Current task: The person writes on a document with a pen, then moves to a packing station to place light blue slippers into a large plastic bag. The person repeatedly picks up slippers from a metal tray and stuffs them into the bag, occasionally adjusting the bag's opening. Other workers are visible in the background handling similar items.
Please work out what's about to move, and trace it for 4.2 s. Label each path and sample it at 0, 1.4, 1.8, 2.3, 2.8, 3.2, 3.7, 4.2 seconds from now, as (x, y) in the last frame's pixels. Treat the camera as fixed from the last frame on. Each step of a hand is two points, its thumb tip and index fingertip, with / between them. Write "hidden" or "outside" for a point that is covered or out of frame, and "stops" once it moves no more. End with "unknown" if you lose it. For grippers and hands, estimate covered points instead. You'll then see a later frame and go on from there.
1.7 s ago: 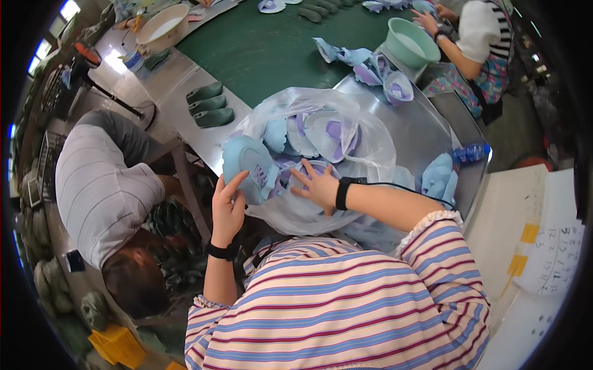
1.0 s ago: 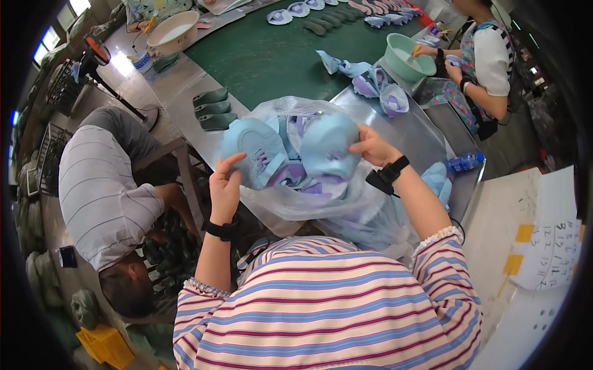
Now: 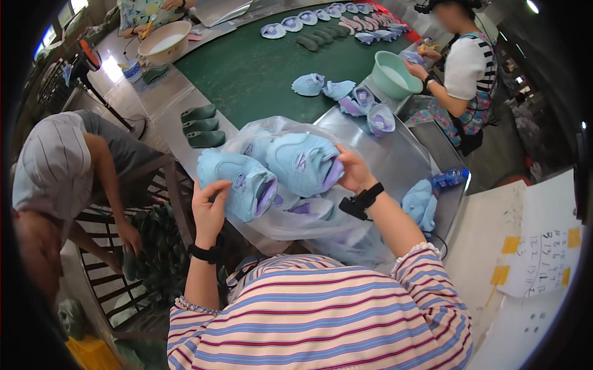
stack of light blue shoe uppers: (236, 183) (249, 174) (257, 156) (258, 188) (257, 185) (253, 185) (248, 180) (251, 159)
light blue shoe upper: hidden (317, 127) (340, 125) (406, 158) (409, 206) (419, 186) stops
light blue shoe upper: hidden (300, 147) (300, 147) (300, 147) (300, 147) (300, 147) (308, 130) (327, 158)
left hand: (229, 190)/(227, 179) (233, 185)/(223, 171) (246, 168)/(230, 152) (239, 197)/(227, 173) (238, 191)/(230, 168) (235, 196)/(224, 175) (232, 193)/(220, 174) (242, 171)/(229, 152)
right hand: (339, 157)/(323, 148) (339, 150)/(336, 140) (371, 142)/(359, 132) (416, 161)/(412, 154) (409, 222)/(408, 218) (373, 166)/(373, 164) (326, 128)/(323, 124) (353, 126)/(349, 124)

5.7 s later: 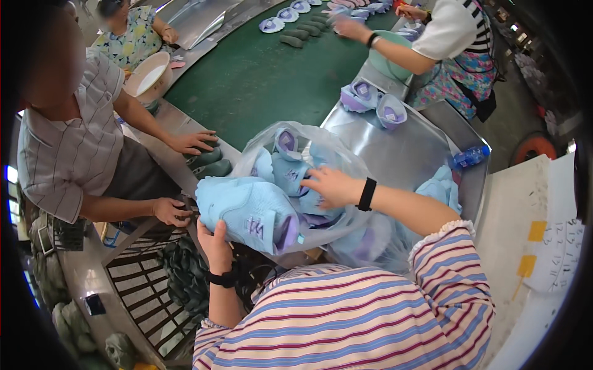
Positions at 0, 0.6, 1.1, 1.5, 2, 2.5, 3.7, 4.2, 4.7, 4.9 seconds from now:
stack of light blue shoe uppers: (248, 212) (226, 191) (265, 209) (250, 199) (227, 122) (243, 85) (188, 75) hidden hidden hidden
light blue shoe upper: (295, 176) (326, 172) (387, 139) (380, 124) (303, 150) (296, 135) (252, 69) stops
left hand: (223, 223)/(211, 209) (213, 204)/(195, 198) (254, 221)/(233, 206) (240, 208)/(218, 200) (217, 125)/(199, 117) (254, 107)/(245, 89) (202, 82)/(191, 75) (275, 208)/(287, 193) (290, 185)/(307, 159) (292, 178)/(296, 170)
right hand: (326, 201)/(311, 182) (344, 168)/(332, 143) (400, 128)/(394, 126) (388, 114)/(366, 102) (312, 132)/(287, 115) (285, 104)/(269, 94) (336, 202)/(331, 187) (344, 204)/(336, 178) (323, 175)/(318, 159) (329, 180)/(321, 160)

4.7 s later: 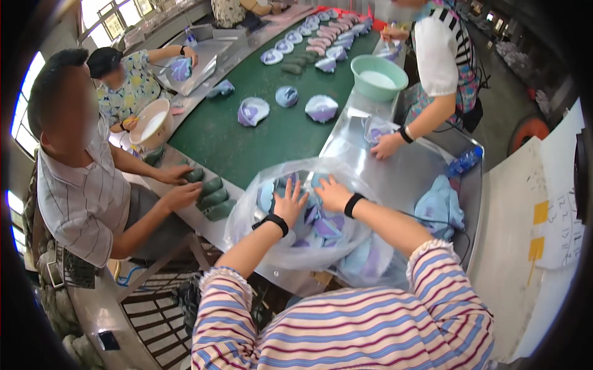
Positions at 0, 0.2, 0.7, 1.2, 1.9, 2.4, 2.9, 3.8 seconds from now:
light blue shoe upper: (276, 194) (277, 199) (300, 199) (275, 203) (277, 210) hidden hidden hidden
light blue shoe upper: hidden (322, 189) (331, 203) (320, 198) (339, 178) (302, 217) (309, 204) (298, 217)
light blue shoe upper: hidden hidden hidden hidden (472, 205) (472, 205) (472, 205) (442, 213)
left hand: (294, 218)/(307, 192) (296, 211)/(299, 203) (294, 216)/(296, 193) (290, 215)/(284, 204) (259, 215)/(260, 213) (264, 208)/(277, 202) (278, 210)/(288, 198) (281, 222)/(271, 208)
right hand: (324, 205)/(317, 190) (331, 209)/(321, 191) (346, 215)/(338, 209) (309, 217)/(308, 183) (366, 167)/(346, 167) (329, 207)/(313, 203) (329, 201)/(321, 204) (441, 252)/(455, 229)

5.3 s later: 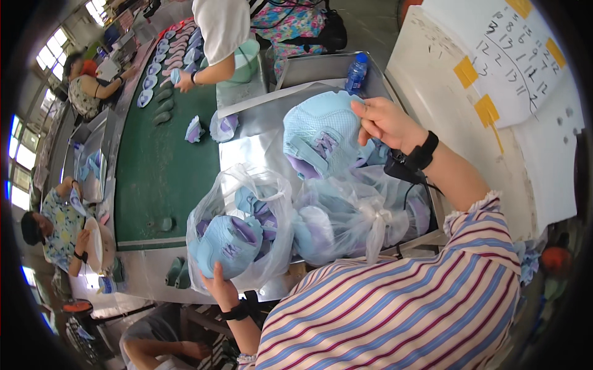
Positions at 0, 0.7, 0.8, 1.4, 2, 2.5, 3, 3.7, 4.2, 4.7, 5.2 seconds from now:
light blue shoe upper: hidden hidden hidden hidden hidden hidden hidden hidden (208, 227) (211, 233) (210, 244)
light blue shoe upper: (227, 246) (231, 225) (236, 216) hidden hidden (223, 229) (247, 226) (226, 223) (254, 185) (238, 196) (215, 242)
light blue shoe upper: (324, 134) hidden hidden (508, 266) (524, 249) hidden hidden hidden hidden hidden hidden
left hand: (215, 264)/(204, 254) (226, 224)/(221, 221) (241, 210)/(234, 206) (270, 188)/(261, 186) (254, 190)/(248, 190) (209, 237)/(204, 232) (234, 241)/(224, 231) (220, 245)/(216, 231) (210, 249)/(197, 234) (222, 241)/(208, 229) (197, 253)/(193, 248)

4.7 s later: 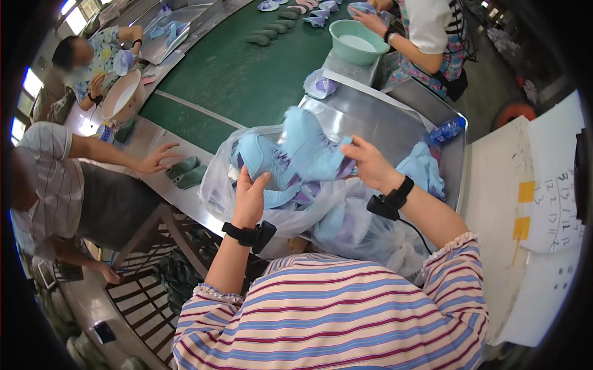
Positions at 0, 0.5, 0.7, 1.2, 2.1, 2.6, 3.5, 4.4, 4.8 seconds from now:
light blue shoe upper: (264, 160) (252, 169) (193, 184) (229, 192) (275, 215) (272, 224) (217, 198) hidden hidden
light blue shoe upper: (315, 148) (258, 170) (197, 185) (232, 192) hidden hidden (221, 198) hidden hidden
light blue shoe upper: hidden hidden (272, 184) (288, 184) (393, 122) (389, 138) (383, 160) stops
light blue shoe upper: hidden hidden hidden hidden hidden hidden (298, 161) (275, 133) (259, 149)
left hand: (269, 174)/(262, 154) (236, 167)/(232, 161) (183, 188)/(173, 183) (221, 197)/(222, 191) (268, 223)/(274, 219) (266, 236)/(272, 231) (207, 214)/(205, 207) (225, 100)/(239, 99) (247, 156)/(250, 147)
right hand: (342, 148)/(337, 144) (303, 170)/(298, 151) (300, 154)/(295, 138) (294, 182)/(296, 165) (402, 97)/(396, 97) (261, 167)/(254, 163) (298, 184)/(284, 166) (298, 155)/(274, 128) (283, 146)/(287, 109)

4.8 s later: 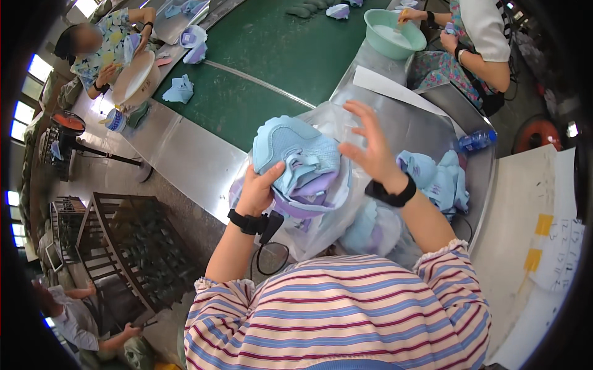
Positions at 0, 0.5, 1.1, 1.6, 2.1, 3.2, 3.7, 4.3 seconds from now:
light blue shoe upper: (296, 157) (302, 168) (347, 173) (372, 188) (331, 162) hidden hidden hidden
light blue shoe upper: (306, 190) (317, 200) (309, 211) (286, 174) (288, 151) hidden hidden hidden
light blue shoe upper: hidden hidden hidden hidden hidden (279, 149) (310, 195) (329, 215)
light blue shoe upper: hidden hidden hidden hidden hidden (288, 206) (273, 202) (254, 184)
left hand: (284, 165)/(286, 153) (303, 209)/(302, 181) (303, 196)/(305, 171) (266, 175)/(249, 158) (285, 161)/(287, 152) (284, 188)/(282, 166) (272, 214)/(269, 183) (245, 206)/(252, 188)
right hand: (331, 165)/(335, 119) (317, 170)/(315, 146) (358, 163)/(360, 160) (391, 178)/(402, 179) (353, 149)/(340, 141) (299, 172)/(289, 150) (325, 179)/(320, 182) (343, 210)/(338, 215)

